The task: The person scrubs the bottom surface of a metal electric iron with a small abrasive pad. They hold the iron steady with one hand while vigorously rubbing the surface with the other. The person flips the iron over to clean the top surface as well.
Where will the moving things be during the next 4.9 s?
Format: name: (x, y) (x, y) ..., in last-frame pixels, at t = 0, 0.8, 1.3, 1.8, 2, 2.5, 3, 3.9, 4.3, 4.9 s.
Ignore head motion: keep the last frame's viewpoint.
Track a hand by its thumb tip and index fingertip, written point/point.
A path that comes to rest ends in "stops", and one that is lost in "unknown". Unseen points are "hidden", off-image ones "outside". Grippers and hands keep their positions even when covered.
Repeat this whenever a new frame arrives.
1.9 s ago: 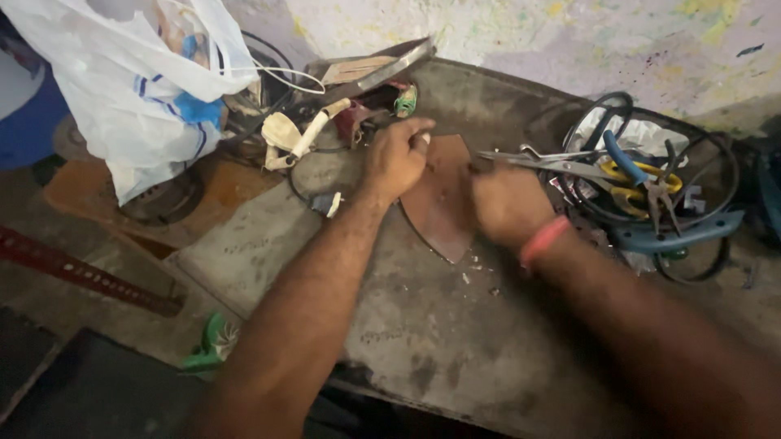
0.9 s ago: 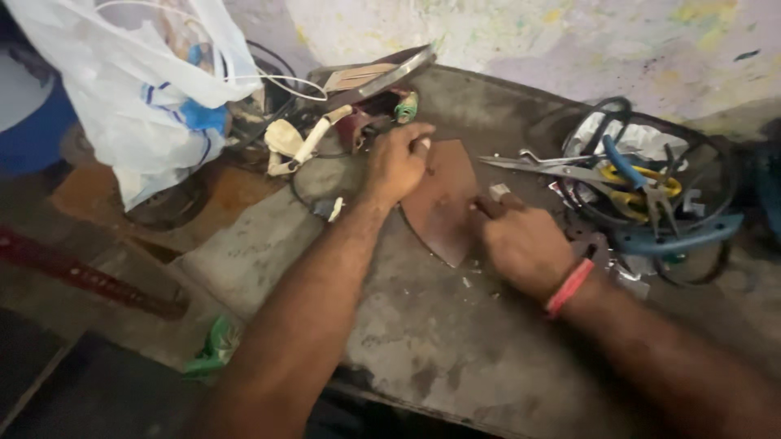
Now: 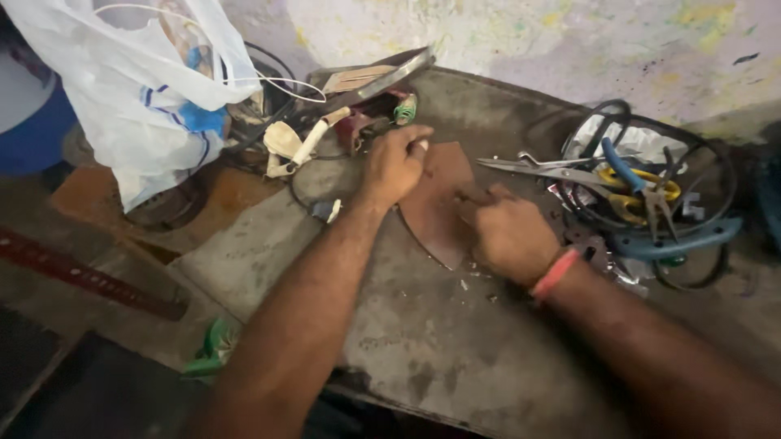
small reddish-brown sandpaper piece: (463, 199) hidden hidden (468, 207) (467, 210) (466, 216) (464, 224) hidden hidden hidden
right hand: (478, 244)/(455, 214) (470, 214)/(465, 201) (496, 242)/(461, 207) (484, 243)/(461, 219) (473, 194)/(480, 185) (474, 230)/(465, 213) (482, 258)/(445, 221) (445, 178)/(447, 170) (476, 227)/(469, 210) (473, 198)/(480, 193)

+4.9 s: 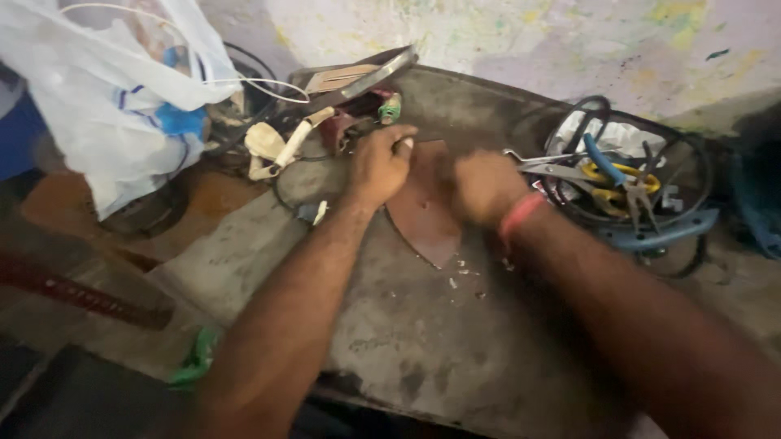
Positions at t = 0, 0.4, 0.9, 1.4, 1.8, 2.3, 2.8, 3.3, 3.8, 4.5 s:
rusty brown iron plate: (425, 202) (425, 203) (429, 205) (428, 203) (427, 200) (430, 202) (432, 185) (453, 158) (453, 163) (452, 181)
small reddish-brown sandpaper piece: hidden (460, 211) (461, 207) (455, 177) (451, 156) (517, 171) (497, 173) (493, 142) (490, 145) (487, 145)
left hand: (407, 139)/(412, 128) (405, 139)/(411, 130) (407, 141)/(412, 130) (408, 141)/(413, 130) (424, 154)/(415, 127) (429, 179)/(413, 123) (430, 163)/(390, 81) (441, 166)/(388, 79) (441, 176)/(381, 74) (426, 172)/(386, 79)
right hand: (459, 197)/(466, 191) (481, 244)/(454, 215) (470, 248)/(451, 220) (475, 231)/(448, 208) (458, 160)/(455, 156) (524, 178)/(510, 161) (493, 195)/(493, 183) (498, 174)/(502, 168) (496, 172)/(500, 169) (499, 154)/(493, 169)

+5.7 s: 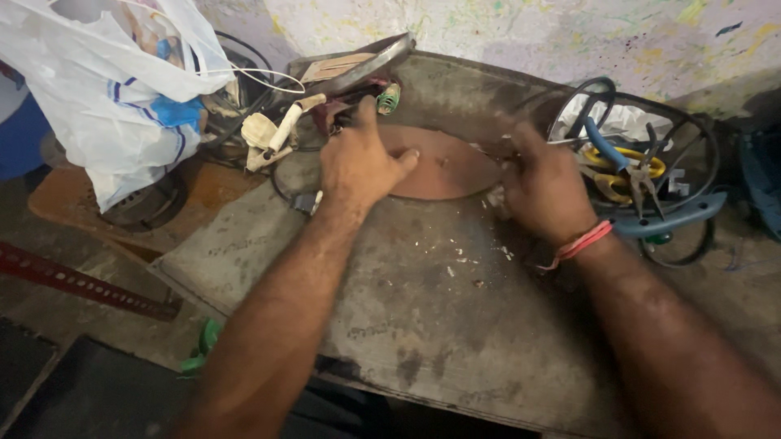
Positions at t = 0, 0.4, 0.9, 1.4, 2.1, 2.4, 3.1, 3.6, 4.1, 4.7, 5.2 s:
small reddish-brown sandpaper piece: hidden (488, 170) (452, 158) (459, 166) (463, 162) (456, 164) (454, 157) hidden hidden (470, 173) (476, 171)
left hand: (415, 155)/(366, 99) (415, 163)/(380, 110) (425, 154)/(423, 126) (426, 149)/(421, 125) (422, 148)/(415, 123) (421, 149)/(416, 129) (418, 150)/(415, 132) (417, 150)/(417, 132) (420, 145)/(413, 124) stops
right hand: (512, 163)/(506, 140) (493, 192)/(479, 183) (464, 181)/(441, 161) (479, 209)/(455, 190) (483, 187)/(460, 173) (474, 183)/(455, 174) (466, 177)/(442, 160) (472, 209)/(458, 195) (476, 200)/(449, 165) (480, 215)/(457, 178) (497, 209)/(472, 183)

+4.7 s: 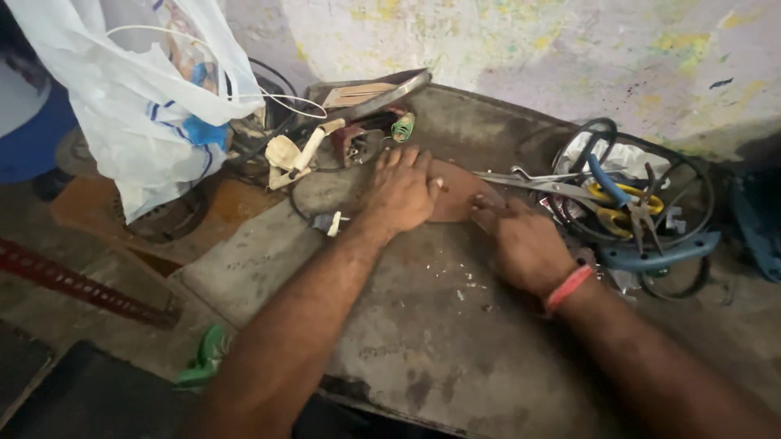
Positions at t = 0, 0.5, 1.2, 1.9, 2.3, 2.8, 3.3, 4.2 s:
small reddish-brown sandpaper piece: (480, 205) (485, 203) (491, 214) (468, 187) (468, 188) (468, 188) (475, 189) hidden
right hand: (487, 245)/(467, 209) (503, 239)/(481, 213) (512, 245)/(492, 225) (482, 227)/(468, 198) (486, 226)/(474, 207) (489, 218)/(483, 207) (489, 215)/(475, 202) (494, 215)/(484, 204)

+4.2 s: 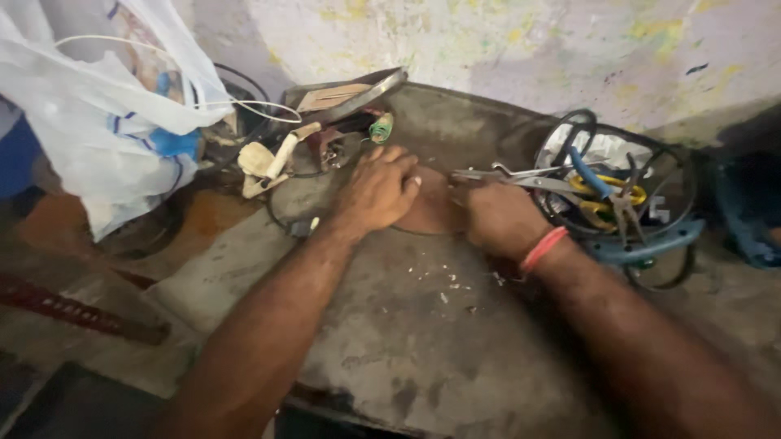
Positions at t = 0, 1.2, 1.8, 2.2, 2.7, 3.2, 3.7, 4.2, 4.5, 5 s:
rusty brown iron plate: (427, 202) (430, 203) (430, 203) (427, 203) (429, 200) (377, 192) (421, 195) (404, 194) stops
small reddish-brown sandpaper piece: hidden hidden hidden hidden (460, 183) (461, 150) hidden hidden hidden hidden
left hand: (413, 180)/(411, 156) (417, 183)/(415, 158) (415, 184)/(414, 160) (414, 183)/(412, 158) (416, 182)/(415, 154) (464, 159)/(460, 159) (408, 230)/(412, 220) (471, 256)/(457, 218) (448, 275)/(432, 220) (466, 275)/(449, 232)
right hand: (475, 213)/(465, 202) (488, 232)/(489, 226) (474, 218)/(459, 201) (467, 214)/(451, 195) (471, 215)/(466, 201) (487, 176)/(480, 170) (479, 209)/(466, 189) (484, 208)/(469, 196) (489, 207)/(474, 198) (486, 191)/(479, 183)

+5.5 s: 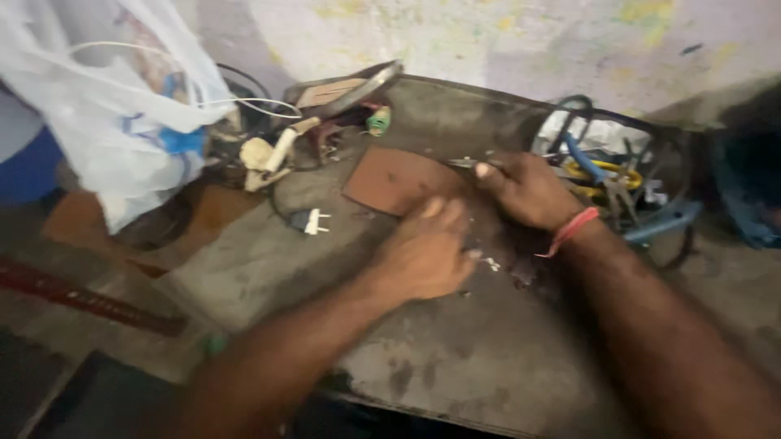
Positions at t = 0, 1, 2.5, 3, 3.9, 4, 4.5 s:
rusty brown iron plate: (405, 183) (408, 183) (411, 187) (426, 189) stops
left hand: (470, 259)/(451, 230) (473, 259)/(455, 223) (417, 228)/(403, 203) (434, 238)/(417, 194) (459, 240)/(434, 187) (452, 234)/(433, 186) (459, 244)/(430, 191)
right hand: (477, 169)/(483, 172) (483, 164)/(483, 167) stops

